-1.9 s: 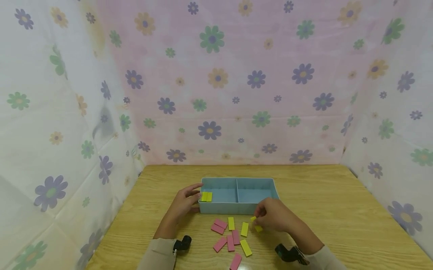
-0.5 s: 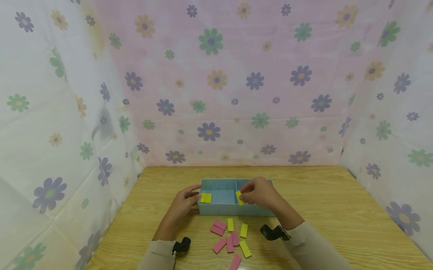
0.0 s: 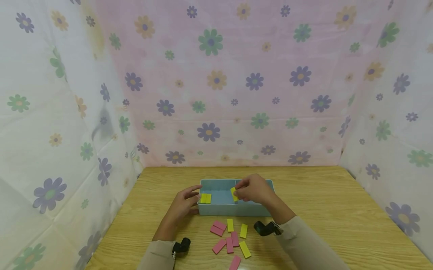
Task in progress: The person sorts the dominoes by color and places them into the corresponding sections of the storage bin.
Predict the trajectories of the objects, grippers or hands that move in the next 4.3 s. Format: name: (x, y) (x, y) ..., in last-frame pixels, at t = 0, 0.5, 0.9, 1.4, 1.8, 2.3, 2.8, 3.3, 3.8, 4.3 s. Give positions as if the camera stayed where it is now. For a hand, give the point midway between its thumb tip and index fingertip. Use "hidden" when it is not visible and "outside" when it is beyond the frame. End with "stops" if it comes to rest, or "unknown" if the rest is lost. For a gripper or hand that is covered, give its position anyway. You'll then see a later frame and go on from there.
yellow domino: (235, 194) (227, 190) (220, 191) (216, 195) (217, 194) (218, 195) (216, 195) (214, 199) stops
right hand: (238, 192) (231, 189) (224, 190) (220, 195) (222, 195) (223, 196) (223, 197) (221, 199) stops

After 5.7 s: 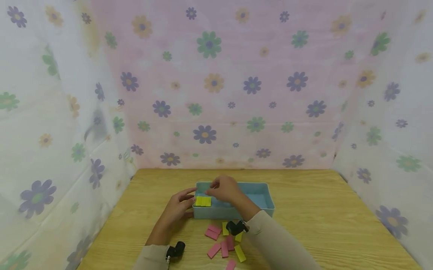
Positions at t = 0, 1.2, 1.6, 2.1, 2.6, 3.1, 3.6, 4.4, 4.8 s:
right hand: (211, 192) (234, 212) (240, 217) (244, 232) (245, 234) (247, 234) stops

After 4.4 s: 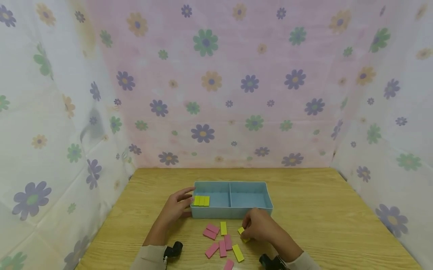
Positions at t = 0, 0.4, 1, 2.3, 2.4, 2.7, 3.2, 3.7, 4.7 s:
yellow domino: (244, 235) (244, 234) (243, 233) (241, 225) (241, 224) (238, 218) (233, 208) (227, 198) (220, 187)
right hand: (247, 236) (247, 235) (247, 233) (244, 224) (243, 224) (241, 218) (236, 206) (231, 196) (225, 186)

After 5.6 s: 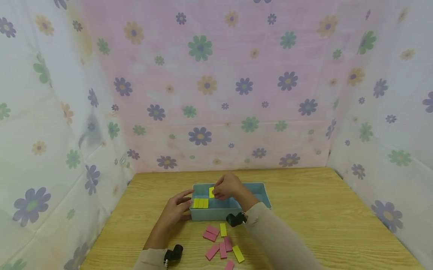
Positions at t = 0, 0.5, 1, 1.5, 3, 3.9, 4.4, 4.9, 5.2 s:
yellow domino: (212, 192) (211, 196) (212, 199) (213, 203) stops
right hand: (216, 191) (217, 197) (218, 200) (219, 198) (208, 192) (214, 193) (229, 204) (239, 224) (242, 239)

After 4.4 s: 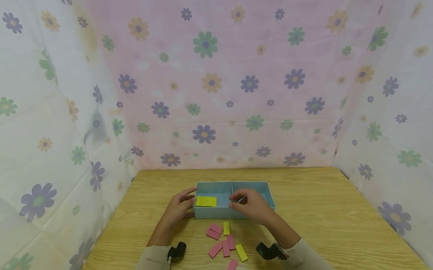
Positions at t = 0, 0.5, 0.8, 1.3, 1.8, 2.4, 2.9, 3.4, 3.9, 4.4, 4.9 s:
yellow domino: (242, 253) (242, 253) (242, 253) (242, 252) (246, 245) (247, 243) (245, 242) (246, 240) (245, 239) (244, 234) (241, 228)
right hand: (233, 203) (243, 224) (246, 238) (246, 247) (250, 242) (250, 243) (249, 243) (249, 241) (249, 240) (247, 234) (244, 228)

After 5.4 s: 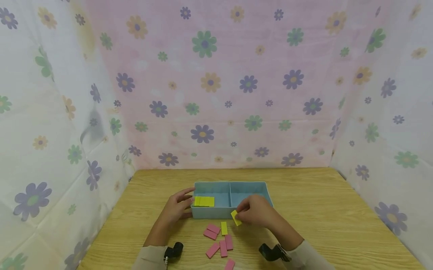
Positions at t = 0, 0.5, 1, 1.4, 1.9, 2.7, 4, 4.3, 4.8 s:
yellow domino: (236, 218) (234, 210) (232, 200) (229, 194) (226, 190) (222, 191) (220, 198) (221, 202) (220, 202)
right hand: (239, 217) (237, 209) (235, 199) (233, 193) (230, 189) (226, 192) (224, 196) (223, 193) (214, 186)

